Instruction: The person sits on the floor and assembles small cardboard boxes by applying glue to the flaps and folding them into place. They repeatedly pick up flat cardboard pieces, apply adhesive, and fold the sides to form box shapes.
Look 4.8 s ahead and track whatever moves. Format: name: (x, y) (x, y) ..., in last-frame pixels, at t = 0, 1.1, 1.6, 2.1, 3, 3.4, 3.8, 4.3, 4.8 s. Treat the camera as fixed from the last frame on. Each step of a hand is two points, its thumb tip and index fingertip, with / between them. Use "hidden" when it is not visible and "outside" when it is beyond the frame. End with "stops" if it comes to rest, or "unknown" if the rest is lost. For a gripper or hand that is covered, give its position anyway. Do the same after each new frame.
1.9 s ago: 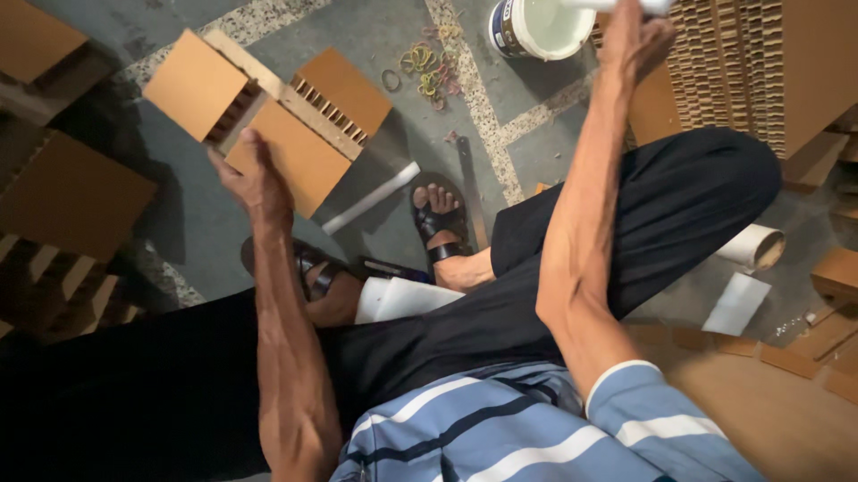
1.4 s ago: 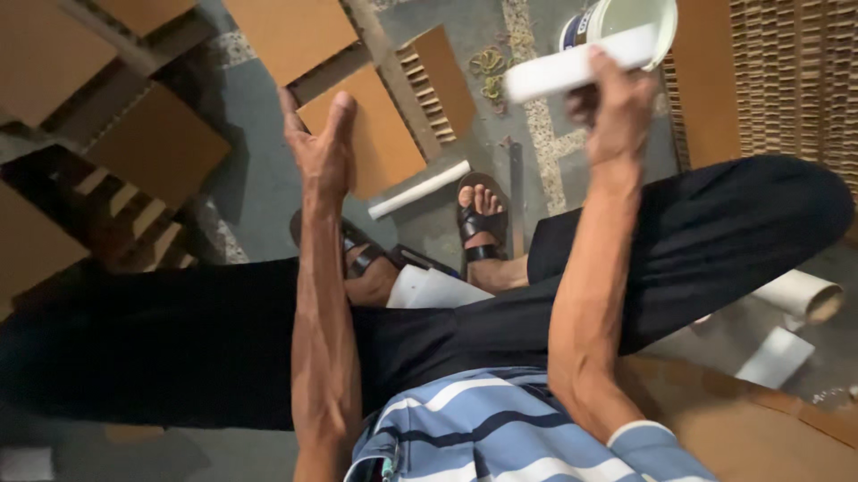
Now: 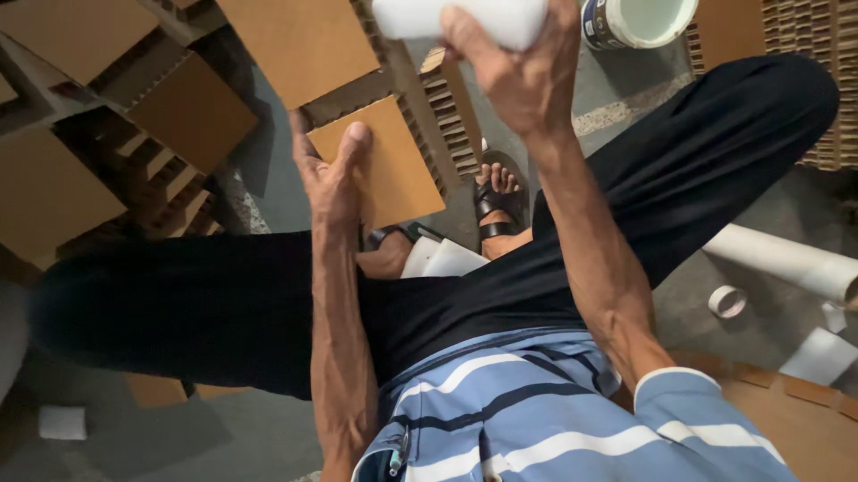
honeycomb cardboard piece with three flaps: (365, 100) (382, 112) (393, 111) (400, 109) (405, 115) (414, 122) (412, 122) (421, 127) (424, 140)
white foam glue applicator: (463, 19) outside outside outside (710, 15) (687, 27) (671, 20) (658, 27) outside
left hand: (359, 127)/(305, 84) (389, 141)/(344, 86) (399, 143)/(356, 88) (401, 142)/(357, 84) (367, 107)/(363, 78) (378, 115)/(380, 91) (376, 113)/(371, 88) (383, 112)/(377, 85) (391, 118)/(388, 89)
right hand: (455, 29)/(456, 12) outside unknown

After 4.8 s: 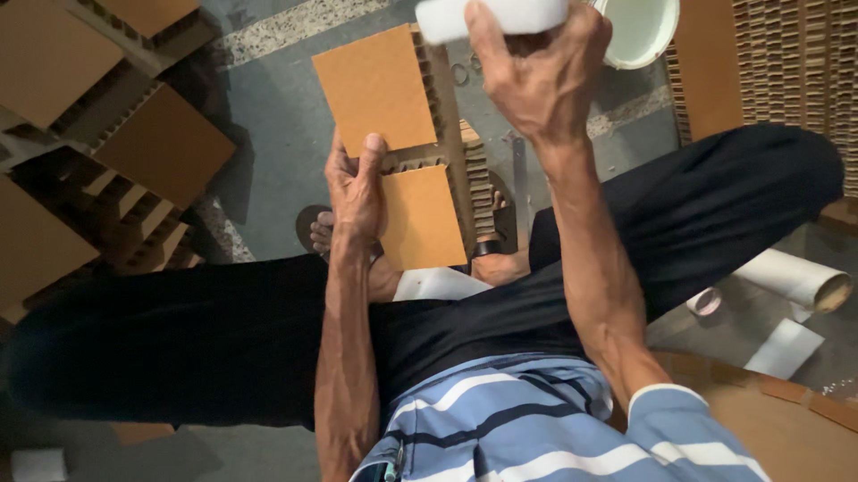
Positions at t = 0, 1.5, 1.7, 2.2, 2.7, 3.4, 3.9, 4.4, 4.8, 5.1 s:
honeycomb cardboard piece with three flaps: (408, 158) (414, 159) (411, 157) (404, 150) (406, 155) (394, 149) (363, 124) (353, 119) (362, 109) (388, 82)
white foam glue applicator: (493, 16) (525, 31) (508, 65) (509, 103) (547, 37) (503, 94) (516, 213) (639, 39) (644, 36) (647, 34)
left hand: (373, 138)/(369, 107) (389, 138)/(383, 111) (383, 138)/(375, 110) (375, 137)/(366, 104) (372, 139)/(367, 108) (364, 136)/(351, 98) (308, 119)/(323, 86) (272, 124)/(303, 90) (292, 134)/(311, 107) (355, 136)/(359, 105)
right hand: (483, 19)/outside (497, 50)/(553, 11) (494, 97)/(513, 69) (492, 125)/(510, 103) (556, 28)/(544, 23) (491, 122)/(493, 104) (502, 221)/(506, 203) (668, 13)/(683, 37) (676, 7)/(683, 28) (657, 18)/(651, 41)

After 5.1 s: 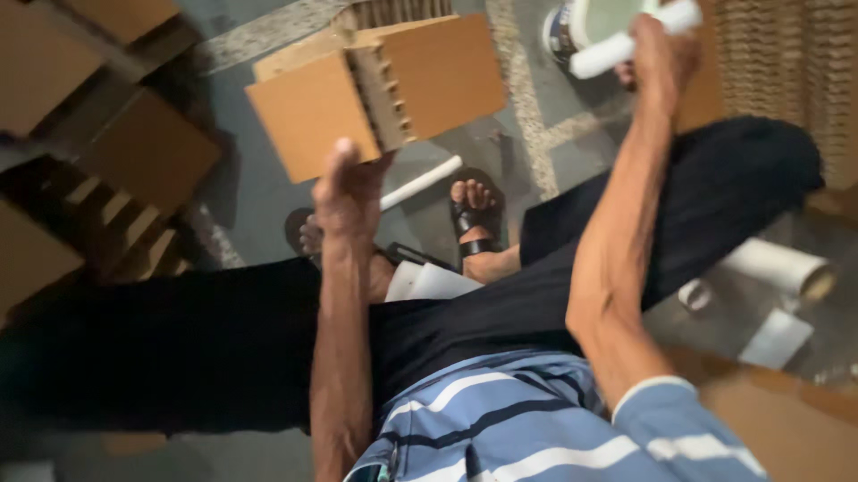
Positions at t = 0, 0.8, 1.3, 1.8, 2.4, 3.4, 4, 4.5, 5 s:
honeycomb cardboard piece with three flaps: (375, 91) (392, 104) (368, 108) (373, 110) (378, 111) (408, 132) (346, 61) (345, 85) (372, 93)
white foam glue applicator: (634, 39) (463, 146) (432, 66) (425, 42) (464, 118) (446, 36) (727, 7) (671, 28) (654, 54)
left hand: (343, 145)/(347, 114) (351, 150)/(362, 124) (342, 153)/(349, 123) (347, 153)/(356, 125) (346, 154)/(353, 126) (390, 174)/(356, 160) (288, 110)/(301, 84) (316, 150)/(284, 166) (350, 135)/(327, 152)
right hand: (644, 23)/(638, 46) (449, 158)/(474, 131) (441, 99)/(427, 82) (411, 51)/(470, 19) (441, 140)/(472, 120) (441, 46)/(469, 12) (712, 14)/(698, 21) (660, 11)/(679, 31) (623, 53)/(633, 59)

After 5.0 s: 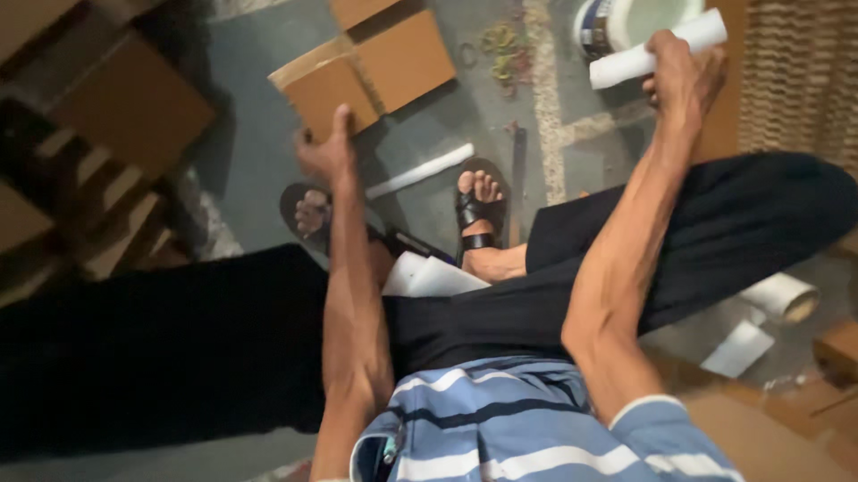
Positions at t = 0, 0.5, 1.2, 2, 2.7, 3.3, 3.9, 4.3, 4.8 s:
honeycomb cardboard piece with three flaps: (365, 64) (343, 62) (345, 73) (346, 68) (349, 67) (330, 34) (337, 10) (337, 26) (348, 21)
white foam glue applicator: (657, 50) (384, 93) (379, 88) (352, 17) outside outside (381, 20) outside (396, 31)
left hand: (339, 108)/(312, 124) (328, 99)/(304, 119) (329, 99)/(300, 119) (344, 110)/(318, 120) (343, 108)/(317, 119) (273, 50)/(241, 35) (355, 92)/(346, 71) stops
right hand: (627, 45)/(635, 52) (373, 97)/(389, 80) (370, 93)/(377, 97) (335, 20)/(348, 11) outside outside (366, 28)/(376, 9) outside (386, 46)/(399, 42)

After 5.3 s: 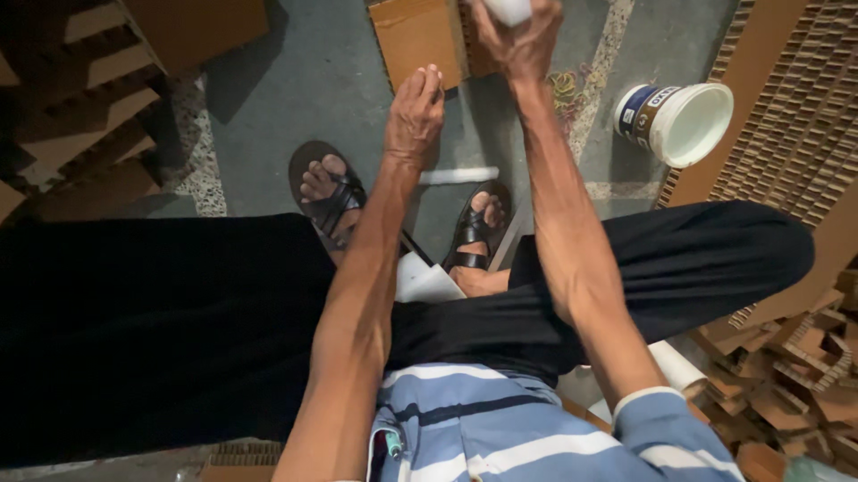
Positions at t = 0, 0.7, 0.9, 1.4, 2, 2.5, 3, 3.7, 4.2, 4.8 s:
honeycomb cardboard piece with three flaps: (449, 33) (425, 23) (488, 9) (456, 14) (463, 21) (458, 24) (462, 18) (458, 8) outside outside
white foam glue applicator: (481, 36) outside outside outside (511, 47) outside (542, 31) (572, 53) (638, 104) (604, 143)

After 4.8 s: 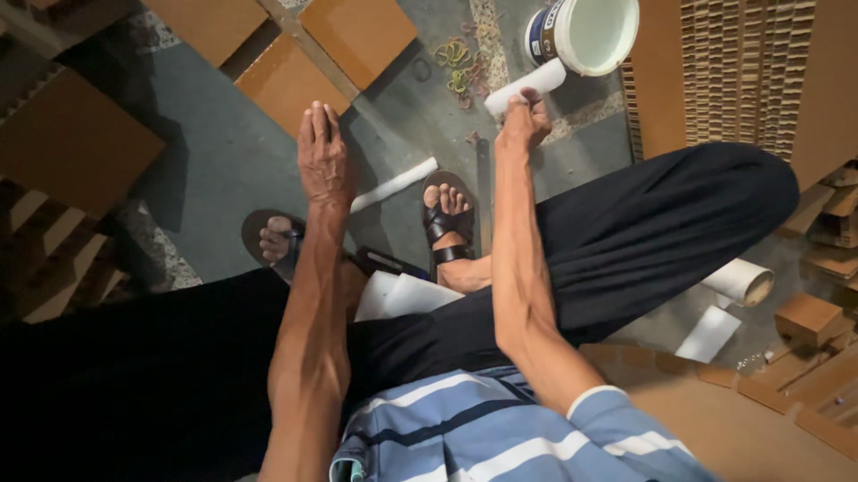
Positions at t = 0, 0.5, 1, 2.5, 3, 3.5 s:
honeycomb cardboard piece with three flaps: (295, 47) (295, 51) (286, 56) (271, 69) (280, 77) (287, 82)
right hand: (514, 93)/(525, 84) (431, 74)/(447, 45) (359, 67)/(373, 23) (323, 73)/(331, 71) (325, 76)/(331, 73) (323, 81)/(331, 77)

